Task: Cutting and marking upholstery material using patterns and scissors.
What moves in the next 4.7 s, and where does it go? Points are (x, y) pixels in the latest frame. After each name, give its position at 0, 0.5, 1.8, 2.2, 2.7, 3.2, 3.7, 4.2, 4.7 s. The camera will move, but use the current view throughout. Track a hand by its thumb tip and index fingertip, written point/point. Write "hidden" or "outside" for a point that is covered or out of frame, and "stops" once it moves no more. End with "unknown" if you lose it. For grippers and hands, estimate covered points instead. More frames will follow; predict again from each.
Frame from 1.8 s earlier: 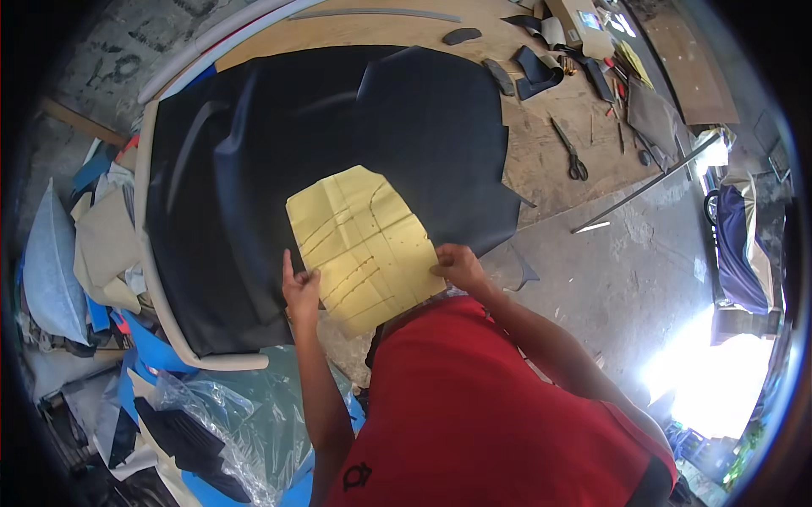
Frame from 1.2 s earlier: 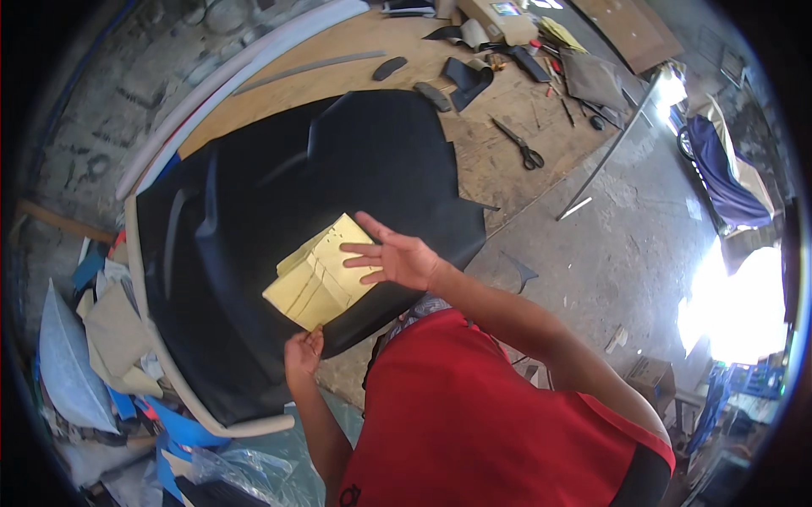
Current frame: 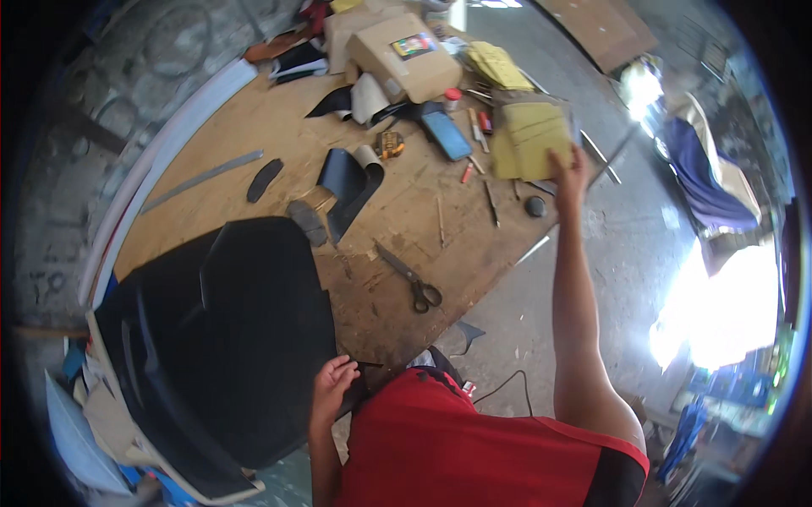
large black vinyl sheet: (213, 349) (213, 349) (249, 363) (233, 363) (214, 375) (192, 379) (194, 363) (195, 373) (191, 373)
left hand: (349, 370)/(347, 358) (329, 368)/(303, 352) (334, 372)/(308, 356) (314, 373)/(298, 357) (253, 368)/(234, 367) (247, 331)/(224, 319) (261, 311)/(235, 303) (265, 312)/(231, 303) (262, 313)/(224, 304)
right hand: (554, 153)/(561, 143) (433, 222)/(433, 209) (290, 225)/(293, 215) (272, 265)/(266, 261) (325, 362)/(306, 344) (314, 328)/(298, 309) (305, 329)/(294, 307) (308, 330)/(297, 301) (300, 334)/(298, 299)

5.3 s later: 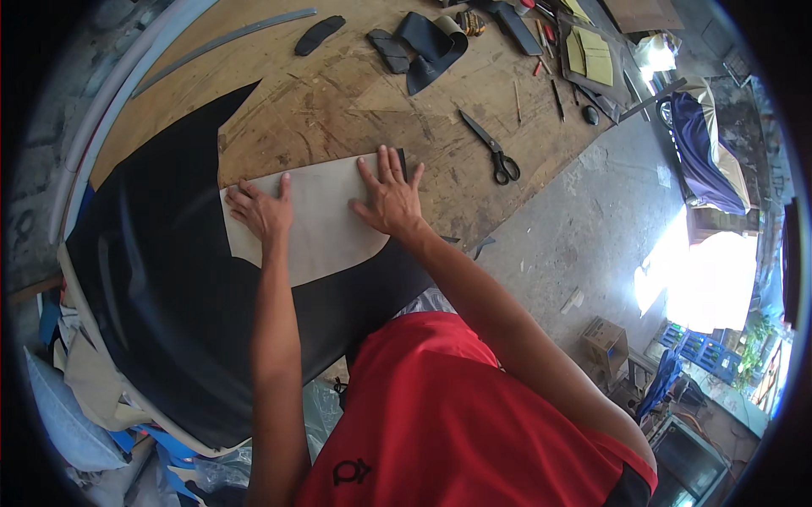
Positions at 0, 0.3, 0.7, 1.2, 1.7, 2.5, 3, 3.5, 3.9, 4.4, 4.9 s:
dark gray brake pad: (320, 34) (320, 34) (320, 34) (316, 44) (247, 139) (237, 197) (236, 195) (236, 193) (249, 189) stops
left hand: (287, 177)/(239, 181) (289, 176)/(236, 189) (290, 182)/(234, 193) (298, 183)/(240, 194) (263, 195)/(226, 208) (242, 221)/(219, 221) (248, 215)/(222, 218) (283, 212)/(237, 206) (285, 212)/(231, 208) (344, 195)/(326, 166) (368, 196)/(346, 159)
right hand: (356, 203)/(363, 158) (369, 199)/(368, 157) (370, 140)/(373, 129) (328, 46)/(302, 40) (257, 151)/(245, 133) (251, 200)/(235, 180) (251, 204)/(235, 182) (253, 196)/(239, 166) (345, 198)/(332, 163) (346, 202)/(334, 163) (398, 195)/(379, 164)

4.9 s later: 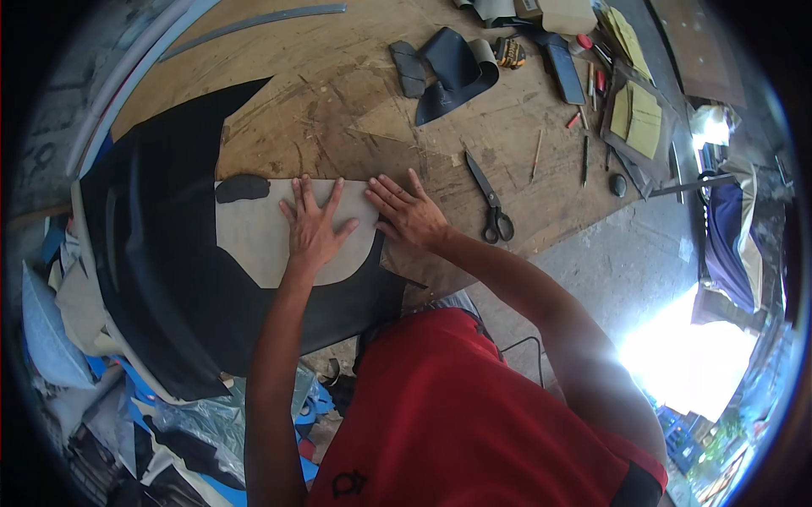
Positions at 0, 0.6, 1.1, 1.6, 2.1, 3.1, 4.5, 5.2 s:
gray grooved brake pad: (409, 68) (409, 68) (395, 67) (321, 190) (321, 186) (327, 189) stops
large black-handled scissors: (490, 200) (490, 200) (490, 200) (490, 200) (490, 200) (489, 195) (396, 136) (394, 147)
left hand: (354, 217)/(339, 177) (352, 232)/(337, 184) (356, 231)/(327, 180) (367, 228)/(313, 182) (365, 220)/(290, 195) (401, 205)/(375, 186) (434, 213)/(396, 204) (424, 224)/(395, 213)
right hand: (381, 225)/(369, 190) (391, 186)/(385, 164) (386, 81)/(403, 65) (341, 201)/(326, 173) (345, 195)/(325, 169) (496, 227)/(499, 213) (411, 93)/(397, 131) (410, 97)/(397, 136)

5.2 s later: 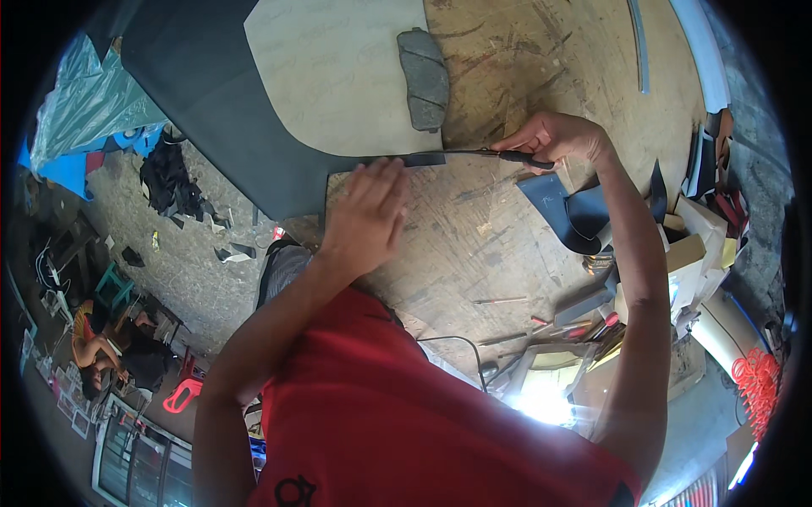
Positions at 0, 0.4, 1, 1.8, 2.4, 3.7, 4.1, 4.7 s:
large black vinyl sheet: (203, 70) (203, 70) (203, 70) (203, 70) (203, 70) (174, 45) (176, 18) outside
large black-handled scissors: (488, 152) (475, 154) (449, 156) (419, 162) (405, 172) (335, 179) (316, 179) (294, 152)
left hand: (402, 212)/(406, 173) (314, 154)/(324, 126) (302, 171)/(305, 125) (307, 177)/(309, 124) (307, 174)/(300, 114) (250, 108)/(287, 83) (243, 78)/(283, 63) (255, 24)/(286, 27)
right hand: (550, 165)/(499, 150) (539, 170)/(484, 152) (515, 171)/(462, 152) (486, 183)/(438, 160) (466, 197)/(422, 168) (384, 220)/(360, 179) (352, 220)/(336, 172) (319, 210)/(316, 164)

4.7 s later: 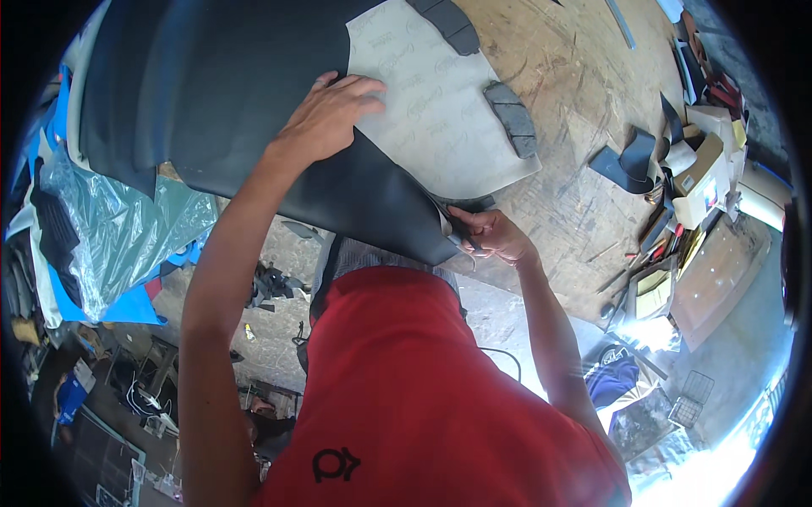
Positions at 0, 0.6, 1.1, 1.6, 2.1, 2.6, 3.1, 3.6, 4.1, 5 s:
large black vinyl sheet: (228, 89) (210, 72) (200, 64) (210, 44) (201, 20) (193, 10) outside outside outside outside
large black-handled scissors: (441, 208) (409, 185) (377, 160) (378, 155) (330, 150) (311, 134) (320, 97) (340, 76) (351, 39) (411, 73)
left hand: (344, 110)/(377, 106) (337, 82)/(371, 84) (339, 80)/(373, 86) (340, 76)/(376, 84) (339, 74)/(376, 83) (340, 71)/(375, 77) (346, 31)/(371, 40) (345, 19)/(382, 30) (348, 17)/(383, 31) (331, 14)/(366, 28)
right hand: (467, 243)/(446, 209) (436, 220)/(417, 185) (422, 206)/(403, 172) (420, 203)/(396, 166) (357, 225)/(356, 195) (334, 224)/(337, 200) (333, 206)/(350, 165) (331, 190)/(347, 151) (348, 165)/(358, 129) (367, 114)/(355, 81)

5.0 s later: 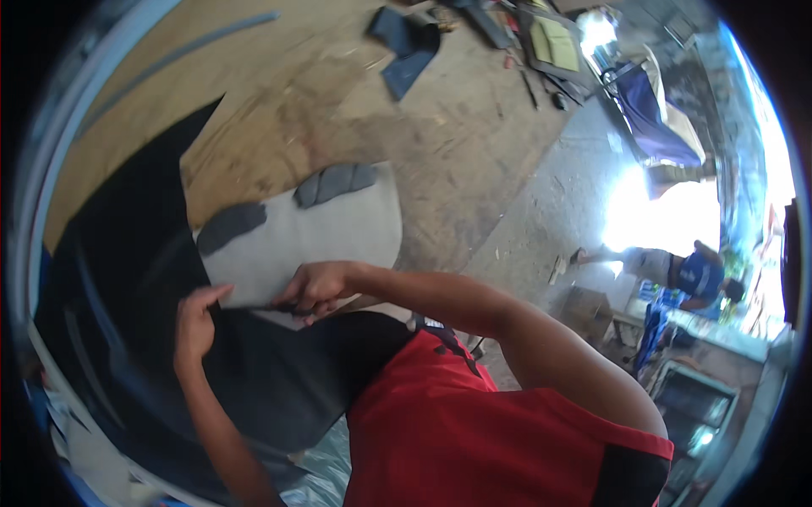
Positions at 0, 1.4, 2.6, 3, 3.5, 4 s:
large black vinyl sheet: (152, 311) (382, 177) stops
large black-handled scissors: (277, 307) (546, 120) (522, 118) (534, 126) stops
black pen: (528, 87) (528, 87) (528, 87) (527, 88) (515, 162) (522, 160)
left hand: (212, 313)/(229, 288) (319, 275)/(293, 268) (343, 278)/(323, 275) (441, 242)/(430, 236) (504, 190)/(495, 185) (497, 186)/(507, 197)
right hand: (304, 312)/(274, 309) (495, 181)/(483, 155) (480, 165)/(484, 168) (523, 93)/(530, 94) (505, 156)/(509, 167) (517, 155)/(516, 154)

